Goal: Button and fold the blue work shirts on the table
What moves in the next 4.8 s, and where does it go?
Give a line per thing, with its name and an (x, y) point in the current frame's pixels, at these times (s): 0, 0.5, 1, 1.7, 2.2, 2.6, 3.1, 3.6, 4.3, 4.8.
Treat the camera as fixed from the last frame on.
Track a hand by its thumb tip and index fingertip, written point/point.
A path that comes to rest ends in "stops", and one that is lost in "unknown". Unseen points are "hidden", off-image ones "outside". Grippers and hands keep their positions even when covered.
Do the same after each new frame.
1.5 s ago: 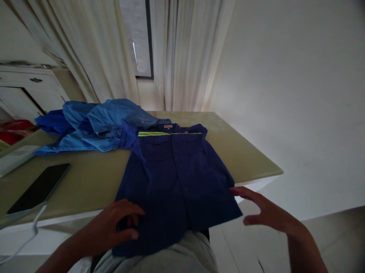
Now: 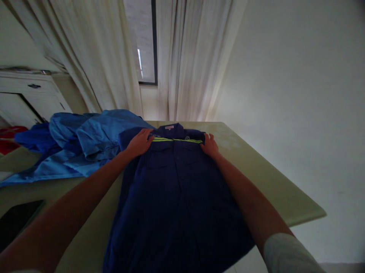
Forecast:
navy work shirt with yellow stripe: (176, 184) (178, 190) (170, 195) (170, 189) (171, 189) (163, 184) (165, 185) (165, 185) (164, 190) (163, 192)
left hand: (154, 138)/(153, 131) (167, 176)/(166, 164) (161, 198)/(164, 181) (171, 164)/(172, 163) (168, 168)/(170, 162) (165, 157)/(165, 153) (168, 165)/(166, 172) (167, 164)/(166, 174) (176, 188)/(163, 194) (177, 186)/(165, 192)
right hand: (202, 142)/(205, 134) (201, 154)/(200, 149) (173, 176)/(174, 172) (172, 173)/(174, 171) (172, 168)/(176, 168) (167, 179)/(169, 174) (169, 179)/(169, 178) (172, 174)/(174, 174) (170, 214)/(171, 212) (173, 208)/(172, 209)

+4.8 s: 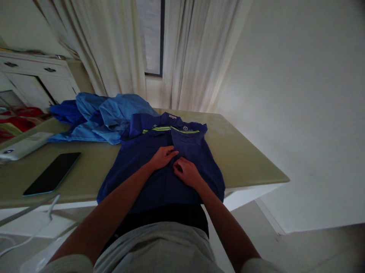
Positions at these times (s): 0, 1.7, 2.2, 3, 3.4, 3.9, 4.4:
navy work shirt with yellow stripe: (167, 155) (166, 157) (168, 155) (166, 157) (167, 156) (164, 145) (167, 143)
left hand: (178, 151)/(169, 155) (172, 186)/(175, 182) (168, 176)/(164, 160) (138, 131)/(133, 133) (140, 117)/(140, 121) (144, 123)/(142, 119) (160, 143)/(161, 138)
right hand: (174, 168)/(174, 168) (171, 168)/(176, 159) (172, 169)/(175, 154) (174, 167)/(176, 152) (174, 165)/(175, 151) (169, 151)/(170, 140) (172, 146)/(172, 140)

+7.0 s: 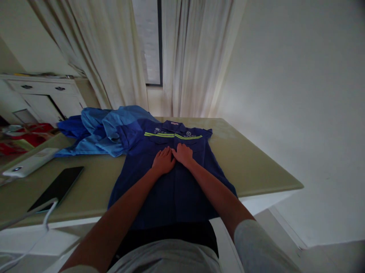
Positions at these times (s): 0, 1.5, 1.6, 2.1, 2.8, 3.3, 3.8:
right hand: (172, 148)/(178, 147) (179, 151)/(177, 149) (178, 150)/(177, 150) (178, 152)/(177, 149) (180, 147)/(181, 145) (180, 149)/(180, 147) (178, 150)/(175, 150)

